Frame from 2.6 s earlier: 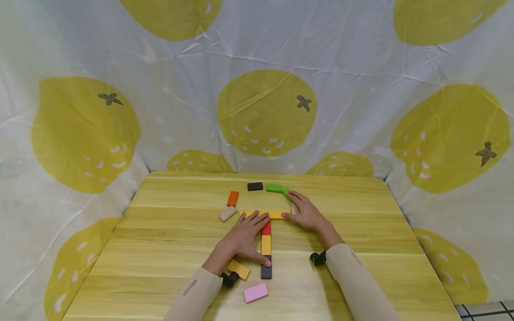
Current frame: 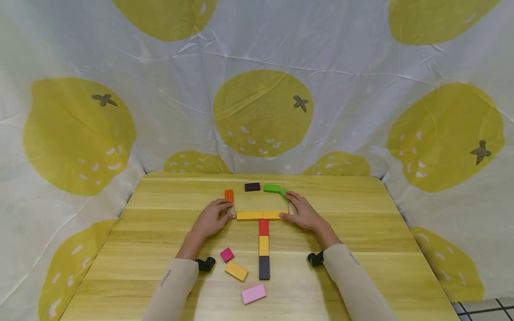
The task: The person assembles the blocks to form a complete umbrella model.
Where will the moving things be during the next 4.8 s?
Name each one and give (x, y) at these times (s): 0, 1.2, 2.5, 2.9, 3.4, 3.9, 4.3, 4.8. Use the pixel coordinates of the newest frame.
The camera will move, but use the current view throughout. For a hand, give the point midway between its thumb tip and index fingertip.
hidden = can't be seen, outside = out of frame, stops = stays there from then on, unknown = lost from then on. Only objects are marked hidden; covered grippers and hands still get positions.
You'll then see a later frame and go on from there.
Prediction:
left hand: (228, 210) (229, 211) (230, 211) (229, 210) (221, 201) (224, 199) (224, 194) (229, 193)

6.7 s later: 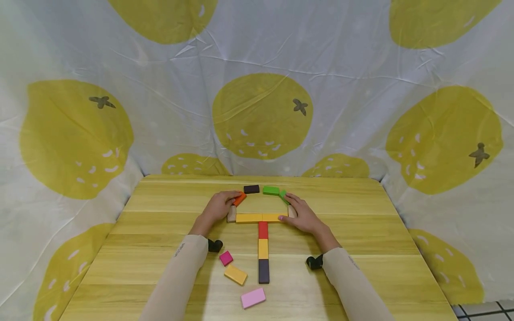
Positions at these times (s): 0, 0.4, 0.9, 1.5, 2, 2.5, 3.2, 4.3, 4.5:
left hand: (233, 197) (232, 197) (242, 196) (250, 202) (251, 203) (248, 203) stops

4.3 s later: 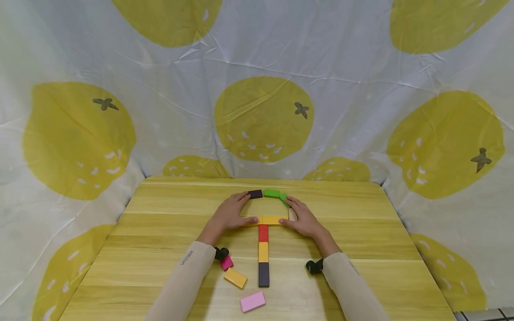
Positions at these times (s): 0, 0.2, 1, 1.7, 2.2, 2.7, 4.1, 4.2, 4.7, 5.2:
right hand: (277, 210) (277, 210) (277, 209) (270, 202) (266, 205) (266, 205) (278, 206) (278, 207) (278, 210) (276, 219)

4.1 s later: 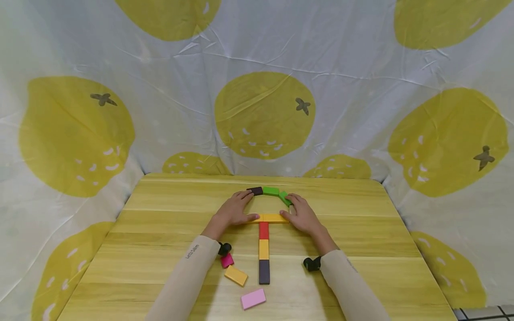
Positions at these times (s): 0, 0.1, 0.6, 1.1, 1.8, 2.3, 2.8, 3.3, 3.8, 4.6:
right hand: (278, 204) (278, 204) (278, 208) (276, 217) (270, 233) (259, 252) (258, 254) unknown

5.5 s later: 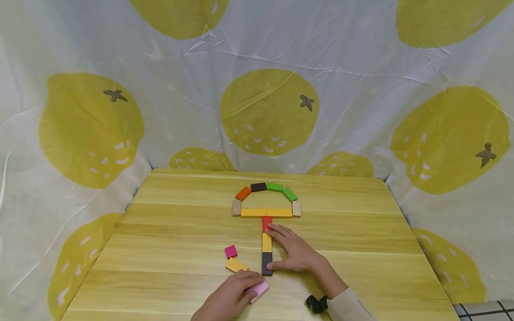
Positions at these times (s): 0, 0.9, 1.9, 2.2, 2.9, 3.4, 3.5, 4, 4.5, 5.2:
yellow block: (237, 266) (237, 266) (237, 266) (237, 266) (238, 274) (236, 282) (236, 283) (237, 291) stops
left hand: (257, 288) (257, 286) (257, 282) (245, 273) (239, 277) (239, 287) (239, 288) (242, 295) stops

